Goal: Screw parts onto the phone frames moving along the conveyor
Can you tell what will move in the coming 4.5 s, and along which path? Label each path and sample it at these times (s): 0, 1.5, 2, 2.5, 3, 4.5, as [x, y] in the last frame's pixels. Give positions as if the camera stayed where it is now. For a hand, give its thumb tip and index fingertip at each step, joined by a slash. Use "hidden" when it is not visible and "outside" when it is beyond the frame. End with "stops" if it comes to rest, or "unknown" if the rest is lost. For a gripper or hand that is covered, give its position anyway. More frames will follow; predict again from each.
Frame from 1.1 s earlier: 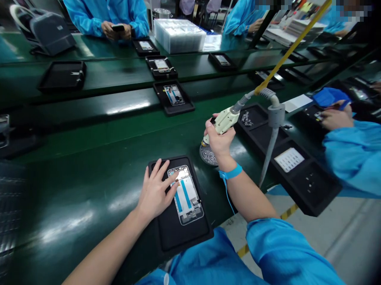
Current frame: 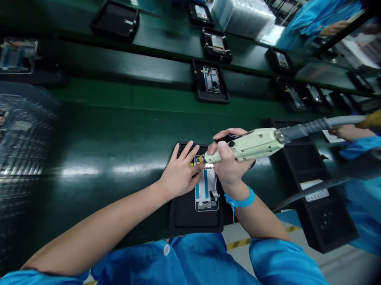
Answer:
pale green electric screwdriver: [249, 146] [238, 151] [240, 151] [252, 153] [300, 146] [288, 138]
black tray with phone frame: [198, 188] [198, 188] [198, 188] [201, 193] [156, 117] [89, 47]
left hand: [201, 174]/[204, 167] [201, 174]/[202, 168] [201, 174]/[203, 168] [203, 191]/[206, 172] [155, 150]/[154, 132] [139, 252]/[143, 233]
right hand: [218, 143]/[228, 134] [210, 148]/[219, 139] [211, 148]/[221, 135] [220, 146]/[232, 133] [263, 137]/[275, 128] [200, 163]/[192, 155]

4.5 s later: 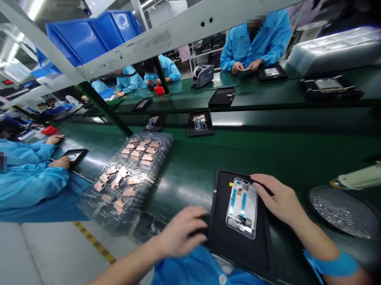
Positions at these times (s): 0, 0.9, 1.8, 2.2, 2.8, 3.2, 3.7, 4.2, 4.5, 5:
pale green electric screwdriver: [364, 177] [364, 177] [364, 177] [364, 177] [364, 177] [364, 177] [364, 177] [371, 167] outside outside
copper and black cover plate: hidden [120, 166] [248, 175] [244, 185] [241, 188] [240, 188] [244, 186] [265, 192] stops
left hand: [197, 234]/[201, 224] [128, 164]/[127, 167] [240, 177]/[238, 177] [235, 197]/[238, 192] [232, 203]/[238, 195] [233, 204]/[241, 191] [240, 192]/[244, 181] [240, 192]/[242, 184] [242, 191]/[243, 183] [256, 193]/[258, 185]
right hand: [259, 188]/[251, 179] [250, 186]/[246, 176] [259, 176]/[253, 175] [255, 186]/[249, 185] [249, 188]/[242, 186] [247, 205]/[240, 189] [258, 203]/[253, 185] [340, 176]/outside [342, 159]/[352, 152] [346, 163]/[363, 157]

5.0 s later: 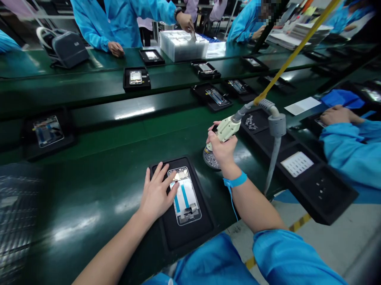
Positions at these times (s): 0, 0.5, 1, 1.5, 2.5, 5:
pale green electric screwdriver: [225, 131] [224, 131] [188, 155] [178, 164] [181, 164] [226, 129]
left hand: [176, 183]/[176, 173] [177, 183]/[176, 173] [185, 194]/[185, 180] [186, 194]/[185, 183] [186, 198]/[184, 181] outside/[72, 284]
right hand: [209, 132]/[214, 124] [209, 132]/[213, 125] [182, 154]/[186, 144] [171, 164]/[174, 155] [175, 163]/[177, 152] [186, 193]/[180, 176]

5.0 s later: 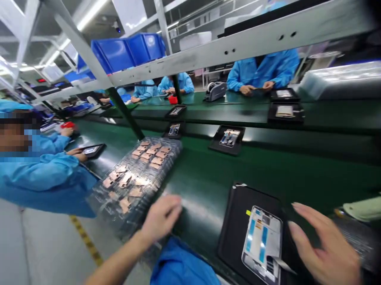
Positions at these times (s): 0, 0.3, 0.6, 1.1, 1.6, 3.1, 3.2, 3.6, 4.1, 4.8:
black tray with phone frame: [256, 237] [260, 240] [258, 239] [264, 232] stops
copper and black cover plate: hidden [123, 176] [126, 177] [239, 203] [274, 196] [267, 216] stops
left hand: [178, 206]/[181, 202] [128, 176]/[123, 184] [129, 179]/[120, 189] [236, 192]/[230, 189] [260, 220]/[265, 216] [253, 228]/[264, 225] [253, 228]/[264, 225] [258, 229]/[266, 218] [262, 221]/[270, 206] [263, 218]/[267, 210]
right hand: [289, 222]/[287, 206] [278, 220]/[276, 207] [281, 215]/[278, 204] [255, 211]/[242, 199] [285, 202]/[278, 198] [275, 217]/[269, 215] [275, 217]/[269, 215] [274, 245]/[268, 216] [275, 244]/[269, 216] [278, 243]/[270, 217]

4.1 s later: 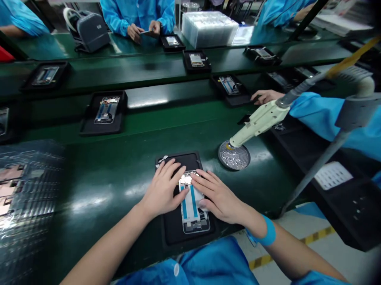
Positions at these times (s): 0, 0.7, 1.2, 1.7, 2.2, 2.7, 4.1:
pale green electric screwdriver: [260, 123] [260, 123] [264, 117] [263, 128] [262, 132] [262, 130] [220, 153]
copper and black cover plate: [187, 179] [188, 179] [196, 176] stops
left hand: [186, 189]/[187, 171] [185, 186]/[186, 175] [187, 184]/[188, 173] [190, 182]/[191, 172] [188, 183]/[190, 175] [190, 182]/[192, 172] [199, 190]/[200, 177]
right hand: [198, 202]/[188, 181] [199, 201]/[189, 182] [241, 119]/[257, 106] [238, 126]/[242, 121] [238, 130]/[242, 124] [237, 129]/[241, 123] [216, 149]/[217, 139]

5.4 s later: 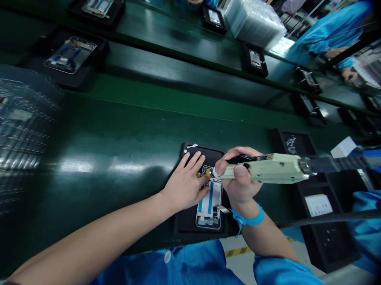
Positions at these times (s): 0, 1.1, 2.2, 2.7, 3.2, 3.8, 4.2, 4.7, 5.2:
pale green electric screwdriver: [265, 169] [314, 164] [306, 140] stops
black tray with phone frame: [202, 192] [197, 106] [174, 69] stops
left hand: [211, 188]/[209, 175] [189, 137]/[189, 127] [191, 154]/[193, 157] [191, 155]/[193, 158] [191, 149]/[190, 154] [188, 130]/[184, 131] [193, 134]/[188, 137] [192, 135]/[190, 138] [191, 136]/[189, 140]
right hand: [234, 166]/[240, 151] [286, 150]/[290, 144] [243, 245]/[255, 271] unknown

